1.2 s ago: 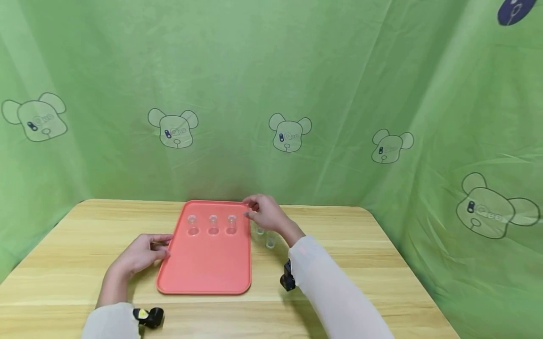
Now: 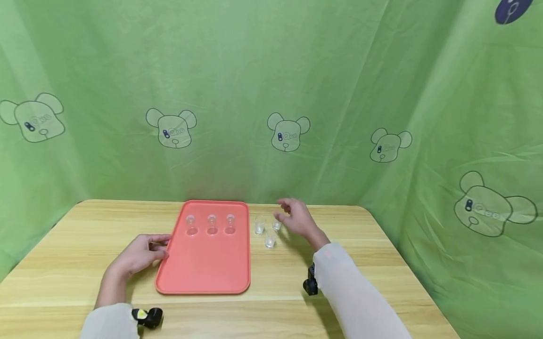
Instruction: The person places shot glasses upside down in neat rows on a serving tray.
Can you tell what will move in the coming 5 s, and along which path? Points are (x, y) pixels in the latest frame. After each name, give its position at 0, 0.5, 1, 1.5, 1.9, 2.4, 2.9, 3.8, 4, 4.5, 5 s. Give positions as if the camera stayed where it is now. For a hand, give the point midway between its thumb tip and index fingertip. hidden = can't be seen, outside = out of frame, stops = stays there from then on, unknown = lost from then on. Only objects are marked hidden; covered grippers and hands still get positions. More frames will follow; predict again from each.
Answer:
clear shot glass: (277, 222) (277, 222) (278, 222) (278, 223) (278, 223) (279, 217) (269, 208) (231, 202) (224, 204) (210, 214) (200, 221)
right hand: (289, 208) (288, 214) (289, 218) (288, 222) (289, 223) (289, 216) (280, 210) (245, 204) (238, 207) (222, 214) (214, 222)

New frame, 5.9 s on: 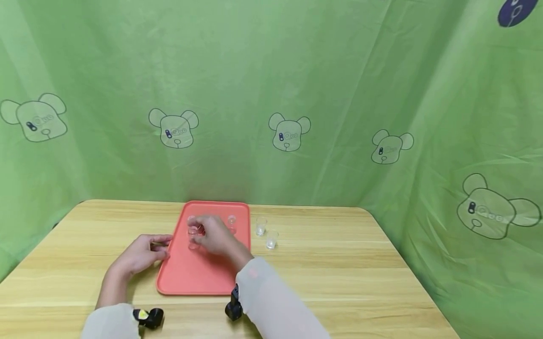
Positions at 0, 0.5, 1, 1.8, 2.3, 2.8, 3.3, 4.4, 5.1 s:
right hand: (204, 229) (202, 234) (201, 235) (217, 226) (243, 222) (267, 224) (282, 229) (284, 242) (282, 238)

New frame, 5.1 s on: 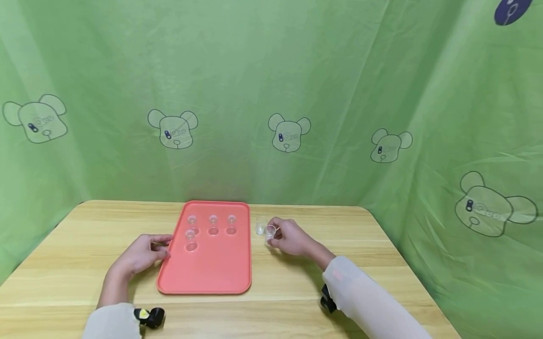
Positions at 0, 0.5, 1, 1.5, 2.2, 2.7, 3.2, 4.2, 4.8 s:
clear shot glass: (270, 234) (258, 235) (243, 235) (228, 235) (220, 229) (218, 229) (217, 231) (215, 237) (214, 240)
right hand: (282, 237) (270, 238) (257, 235) (244, 233) (234, 229) (232, 229) (230, 227) (225, 228) (224, 232)

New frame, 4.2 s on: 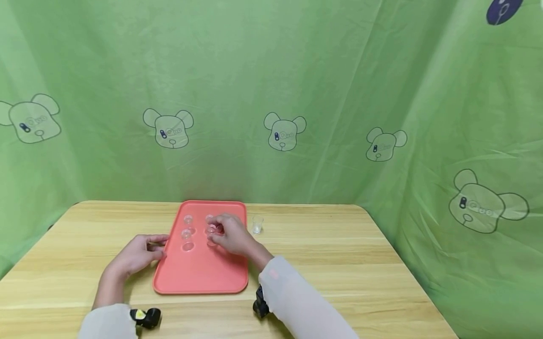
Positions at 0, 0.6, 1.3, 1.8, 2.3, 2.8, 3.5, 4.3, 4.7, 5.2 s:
right hand: (222, 227) (220, 232) (222, 233) (222, 231) (238, 220) (260, 214) (268, 218) (268, 226) stops

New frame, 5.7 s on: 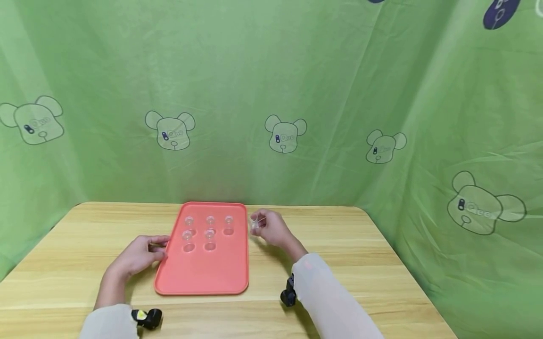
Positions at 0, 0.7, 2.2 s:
clear shot glass: (254, 225) (244, 231) (229, 239)
right hand: (265, 225) (253, 228) (241, 231)

